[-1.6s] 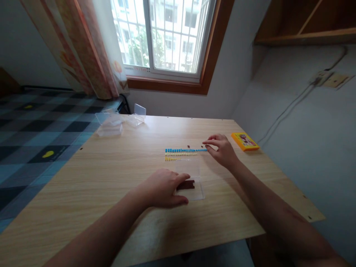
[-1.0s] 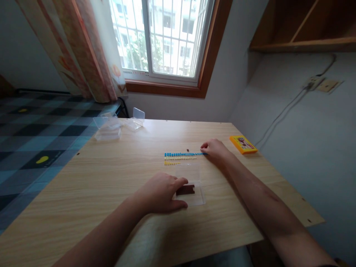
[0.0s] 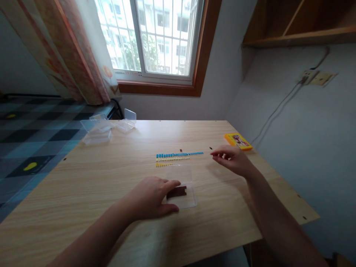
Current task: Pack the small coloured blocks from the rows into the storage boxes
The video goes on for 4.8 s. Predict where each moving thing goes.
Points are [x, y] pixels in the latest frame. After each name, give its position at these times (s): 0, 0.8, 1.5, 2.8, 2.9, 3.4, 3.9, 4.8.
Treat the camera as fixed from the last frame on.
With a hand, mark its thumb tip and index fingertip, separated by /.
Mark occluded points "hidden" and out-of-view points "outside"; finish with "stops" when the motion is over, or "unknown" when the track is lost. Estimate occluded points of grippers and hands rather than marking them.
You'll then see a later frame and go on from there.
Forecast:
small brown block: [211, 154] [199, 178] [187, 201] [186, 192] stops
right hand: [213, 157]/[210, 157] [185, 204]/[184, 208] [194, 203]/[190, 209] [192, 192]/[190, 197] [192, 192]/[190, 197] [193, 193]/[193, 200] [192, 193]/[191, 199] [207, 156]/[202, 157]

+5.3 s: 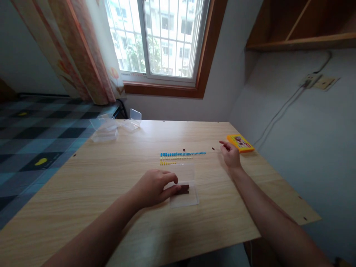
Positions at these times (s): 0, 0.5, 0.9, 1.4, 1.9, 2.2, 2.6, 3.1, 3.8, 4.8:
small brown block: [214, 150] [214, 150] [214, 150] [214, 150] [214, 150] [213, 150] [215, 151] [210, 155] [188, 196] [188, 191]
left hand: [178, 186]/[174, 188] [176, 183]/[168, 189] [175, 182]/[168, 189] [174, 181]/[167, 188] [174, 181]/[167, 188] [174, 182]/[167, 189] [174, 182]/[167, 189] [179, 195]/[180, 187] [179, 210]/[182, 188] [179, 210]/[181, 189]
right hand: [222, 146]/[219, 142] [214, 150]/[210, 146] [217, 149]/[213, 145] [218, 151]/[215, 147] [215, 151]/[214, 149] [213, 151]/[213, 150] [215, 151]/[214, 152] [210, 156]/[210, 157] [194, 198]/[194, 203] [200, 194]/[197, 200]

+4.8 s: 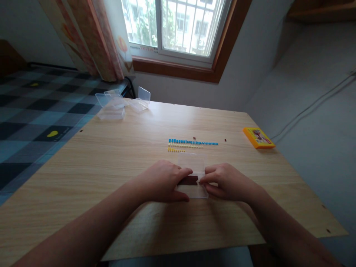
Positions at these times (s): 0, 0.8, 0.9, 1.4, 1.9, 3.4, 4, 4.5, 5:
left hand: [185, 199]/[188, 178] [185, 199]/[188, 178] [185, 199]/[188, 178] [185, 199]/[188, 178] [185, 198]/[189, 178] [190, 203]/[192, 190] stops
right hand: [208, 186]/[204, 191] [207, 185]/[202, 190] [207, 186]/[202, 190] [207, 185]/[201, 190] [206, 185]/[201, 189] [206, 183]/[206, 189] [207, 185]/[205, 190] [205, 184]/[201, 189] [208, 181]/[202, 183]

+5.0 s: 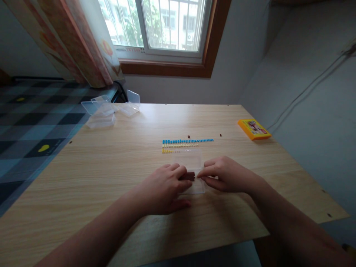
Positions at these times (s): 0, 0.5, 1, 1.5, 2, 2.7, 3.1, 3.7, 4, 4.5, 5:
small brown block: [221, 136] [221, 136] [221, 136] [221, 136] [221, 136] [221, 138] [221, 139] [197, 189] stops
left hand: [187, 205]/[190, 190] [189, 205]/[192, 191] [188, 205]/[191, 191] [189, 205]/[190, 191] [188, 206]/[188, 193] [183, 179]/[176, 181] [182, 185]/[178, 183] [182, 200]/[184, 179] [182, 202]/[187, 176] stops
right hand: [205, 179]/[200, 183] [206, 183]/[200, 189] [204, 183]/[200, 189] [205, 178]/[200, 182] [226, 137]/[221, 131] [222, 139]/[221, 139] [221, 139]/[220, 140] [201, 188]/[198, 192] [199, 187]/[197, 191] [200, 186]/[198, 190] [204, 188]/[202, 195]

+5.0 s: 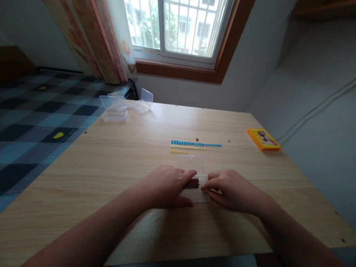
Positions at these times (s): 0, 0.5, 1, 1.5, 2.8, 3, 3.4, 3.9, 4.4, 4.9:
small brown block: [229, 141] [229, 141] [229, 141] [229, 141] [229, 141] [229, 141] [229, 141] [229, 141] [228, 140] [221, 156]
left hand: [188, 205]/[193, 179] [189, 205]/[193, 179] [189, 205]/[193, 179] [189, 205]/[193, 179] [187, 203]/[190, 198] [187, 205]/[191, 199] [186, 204]/[191, 199] [187, 205]/[189, 201] [192, 197]/[194, 191] [187, 202]/[191, 178]
right hand: [210, 192]/[207, 199] [208, 198]/[202, 204] [209, 198]/[204, 205] [207, 191]/[202, 196] [206, 188]/[206, 196] [206, 188]/[207, 196] [206, 188]/[207, 194] [229, 147]/[224, 146] [231, 142]/[228, 140] [223, 158]/[220, 159]

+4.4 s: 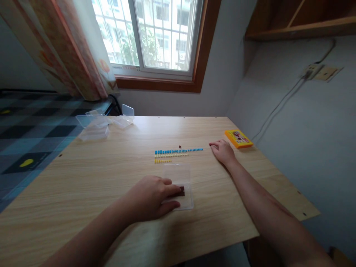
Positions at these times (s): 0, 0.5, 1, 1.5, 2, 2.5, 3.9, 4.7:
small brown block: [210, 144] [201, 161] [185, 198] [187, 201] [188, 191] stops
left hand: [176, 204]/[179, 198] [173, 210]/[177, 186] [176, 211]/[172, 196] [178, 210]/[173, 195] [178, 211]/[173, 195] [178, 211]/[173, 195] [180, 219]/[184, 203] [180, 218]/[185, 203]
right hand: [213, 146]/[210, 145] [203, 162]/[201, 163] [192, 199]/[190, 207] [200, 200]/[191, 208] [197, 193]/[193, 197] [196, 193]/[188, 195] [197, 191]/[199, 197] [197, 191]/[198, 197]

